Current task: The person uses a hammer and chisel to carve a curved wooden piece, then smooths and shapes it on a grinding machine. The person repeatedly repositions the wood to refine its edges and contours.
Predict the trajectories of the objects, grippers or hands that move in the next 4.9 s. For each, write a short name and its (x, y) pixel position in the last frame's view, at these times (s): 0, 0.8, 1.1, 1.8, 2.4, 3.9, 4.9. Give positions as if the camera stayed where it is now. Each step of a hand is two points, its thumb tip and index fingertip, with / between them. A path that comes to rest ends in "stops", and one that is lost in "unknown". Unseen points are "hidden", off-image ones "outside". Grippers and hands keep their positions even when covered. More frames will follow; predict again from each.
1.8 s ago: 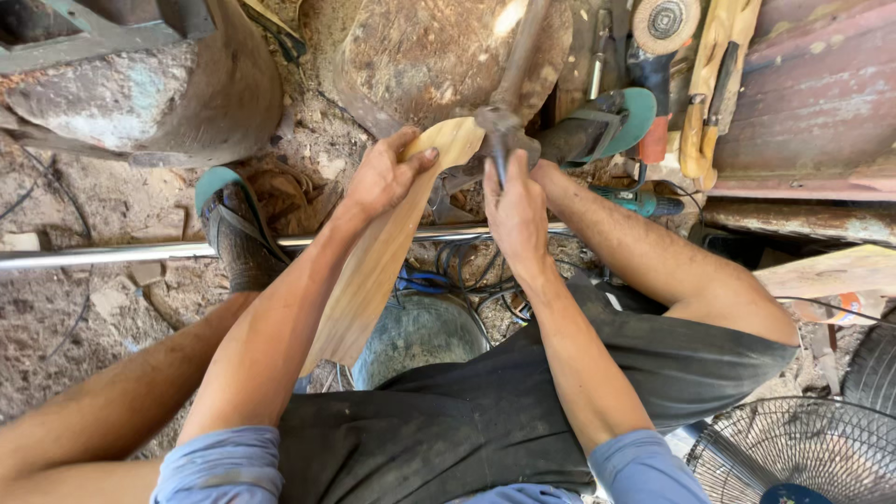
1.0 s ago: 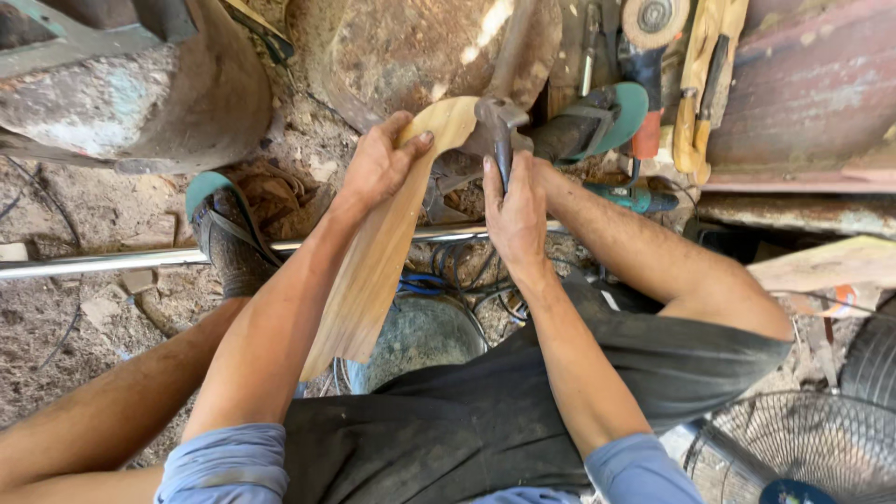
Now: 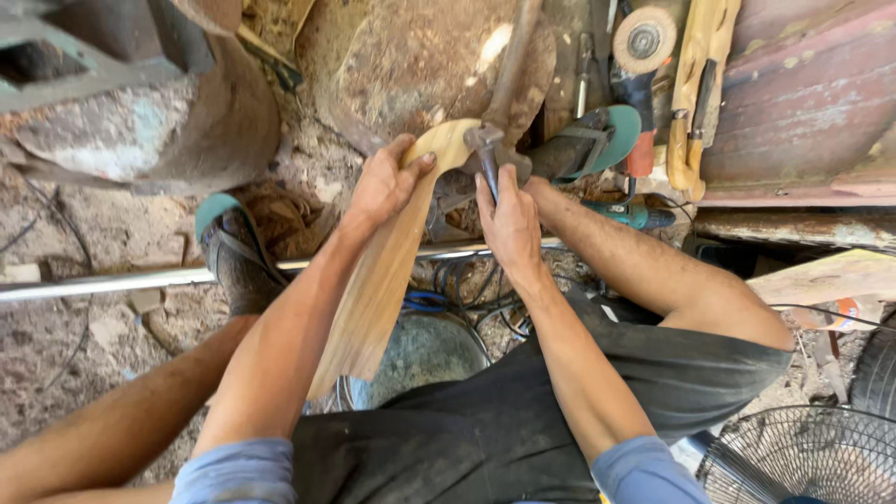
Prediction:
curved wooden sheath: (388, 258) (394, 250) (392, 256) (394, 252) (395, 246) (418, 273) (424, 203)
small metal hammer: (490, 171) (501, 159) (485, 166) (490, 157) (500, 154) (515, 149) (503, 161)
left hand: (434, 149)/(414, 129) (443, 154)/(429, 138) (446, 156)/(428, 134) (445, 156)/(433, 141) (447, 153)/(428, 135) (457, 205)/(453, 199) (444, 158)/(440, 154)
right hand: (475, 174)/(495, 176) (488, 167)/(504, 167) (472, 168)/(490, 172) (479, 164)/(497, 165) (484, 154)/(501, 158) (480, 151)/(501, 146) (486, 159)/(500, 167)

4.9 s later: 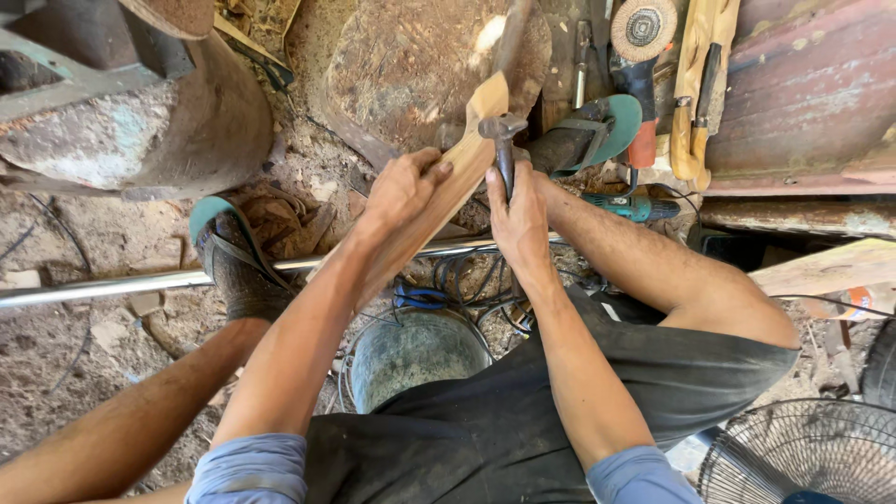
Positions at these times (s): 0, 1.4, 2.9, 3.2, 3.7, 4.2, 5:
small metal hammer: (505, 165) (490, 169) (497, 151) (502, 149) (480, 159) (498, 156) (518, 157)
left hand: (445, 164)/(441, 159) (450, 156)/(444, 151) (437, 151)/(411, 150) (439, 150)/(412, 146) (438, 150)/(411, 150) (439, 147)/(410, 142) (423, 161)/(443, 186)
right hand: (488, 164)/(503, 171) (480, 173)/(500, 177) (480, 160)/(495, 170) (485, 153)/(497, 160) (470, 167)/(484, 172) (484, 158)/(497, 165) (496, 149)/(496, 155)

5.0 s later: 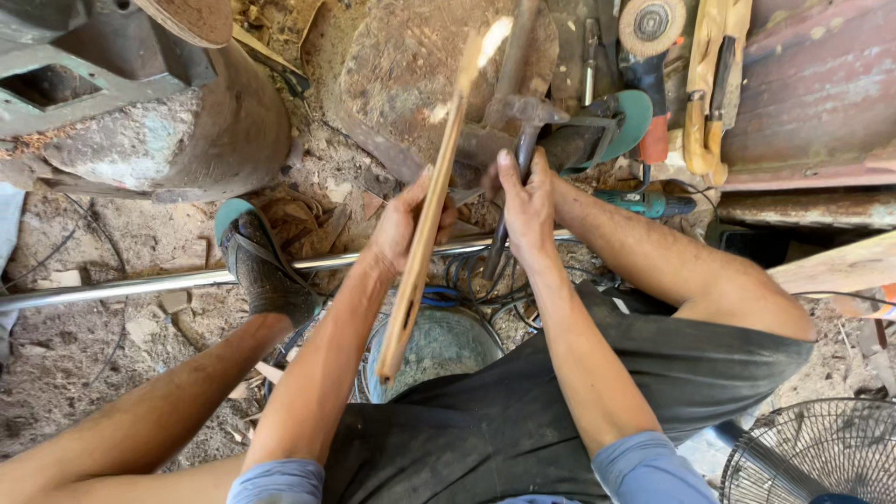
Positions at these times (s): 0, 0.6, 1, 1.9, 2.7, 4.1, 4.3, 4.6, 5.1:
curved wooden sheath: (431, 210) (451, 232) (439, 208) (429, 192) (514, 121) outside outside outside outside
small metal hammer: (522, 161) (522, 154) (506, 163) (541, 177) hidden (403, 267) stops
left hand: (429, 168)/(450, 192) (444, 197)/(445, 203) (435, 167)/(435, 172) (406, 158)/(409, 157) (486, 89)/(487, 80) outside outside outside outside
right hand: (499, 154)/(501, 160) (489, 158)/(509, 154) (487, 168)/(505, 172) (513, 182)/(535, 185) (521, 144)/(516, 117) outside (523, 4)/outside outside (889, 73)/(846, 129)

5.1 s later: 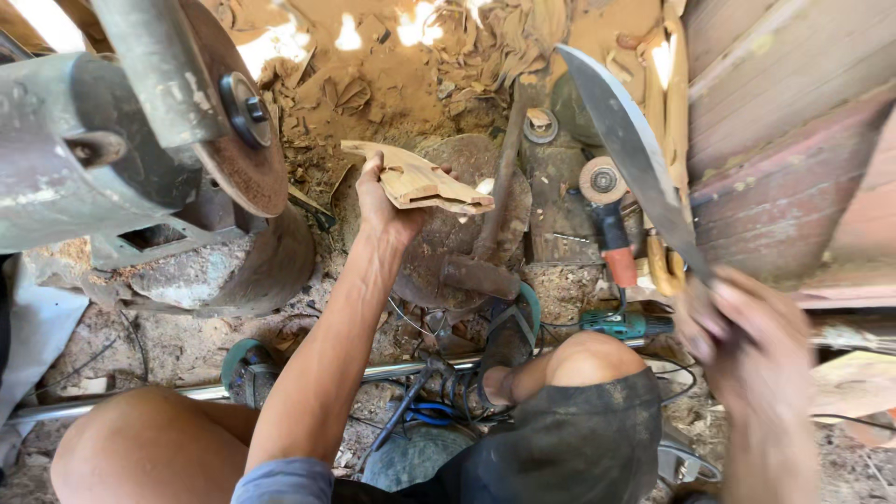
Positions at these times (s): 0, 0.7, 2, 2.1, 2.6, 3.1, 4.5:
curved wooden sheath: (416, 176) (398, 151) (488, 179) (488, 183) (512, 195) (464, 187) (446, 142)
curved steel machete: (647, 175) (592, 342) (530, 354) (524, 367) (539, 380) (526, 358) (533, 133)
left hand: (375, 153)/(422, 153) (373, 140)/(408, 127) (486, 206)/(518, 173) (464, 188)/(515, 169) (524, 207)/(548, 181) (431, 155)/(452, 159) (448, 165)/(436, 148)
right hand: (728, 289)/(716, 322) outside/(740, 478) (540, 369)/(523, 388) (530, 379)/(518, 399) (536, 365)/(526, 390) (532, 389)/(540, 445) (541, 188)/(525, 182)

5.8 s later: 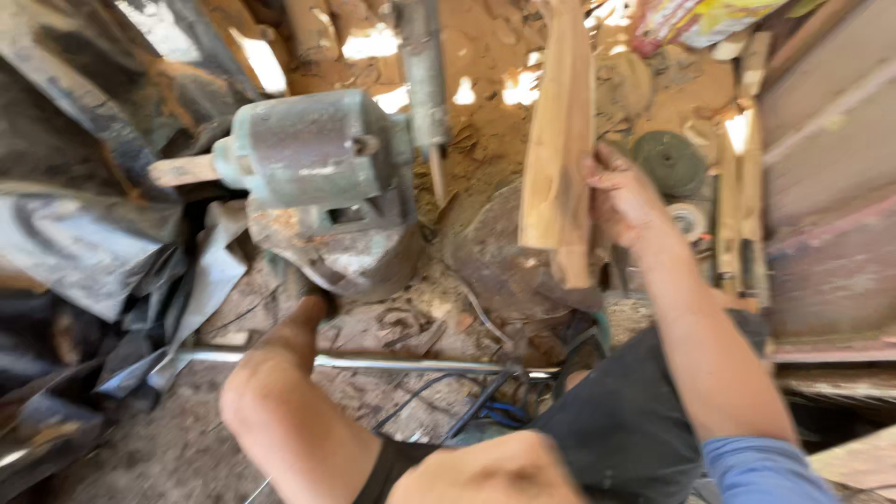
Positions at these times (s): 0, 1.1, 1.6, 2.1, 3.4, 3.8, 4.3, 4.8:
curved wooden sheath: (560, 140) (658, 265) (623, 250) (605, 244) (575, 211) (575, 200) (594, 199) (565, 195)
left hand: (439, 302)/(441, 233) outside/(627, 494) (413, 241)/(391, 263) (423, 245)/(398, 261) (579, 297)/(591, 307) (583, 282)/(596, 298) (593, 297)/(576, 321) (573, 267)/(591, 287)
right hand: (592, 164)/(595, 140) (685, 288)/(679, 264) (641, 279)/(632, 259) (629, 265)/(620, 247) (576, 227)/(586, 204) (577, 214)/(586, 195) (608, 215)/(589, 208) (565, 207)/(567, 191)

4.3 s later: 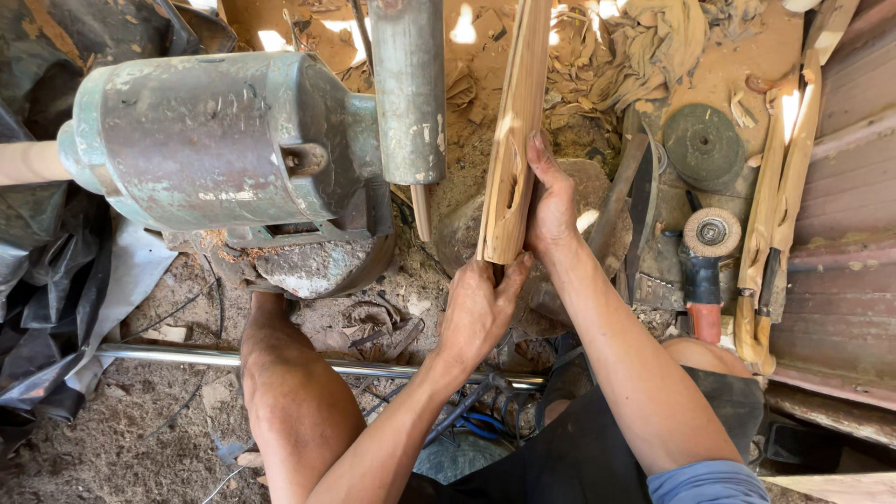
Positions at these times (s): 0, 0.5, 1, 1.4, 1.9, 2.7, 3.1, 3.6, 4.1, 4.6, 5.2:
curved wooden sheath: (515, 119) (474, 120) (467, 126) (469, 126) (471, 125) (464, 131) (460, 147) (464, 175) (464, 183) (463, 186) (466, 176)
left hand: (525, 259)/(509, 286) (494, 228)/(522, 245) (485, 221)/(516, 240) (484, 219)/(514, 238) (484, 216)/(512, 237) (480, 225)/(514, 240) (483, 248)/(516, 259) (489, 276)/(520, 282) (492, 287)/(526, 298) (491, 288)/(525, 298) (491, 270)/(521, 279)
right hand: (536, 141)/(514, 126) (477, 138)/(481, 108) (463, 134)/(468, 108) (463, 134)/(473, 108) (470, 131)/(478, 106) (459, 143)/(471, 113) (457, 164)/(468, 132) (459, 188)/(465, 155) (461, 197)/(471, 159) (461, 198)/(469, 161) (465, 184)/(472, 151)

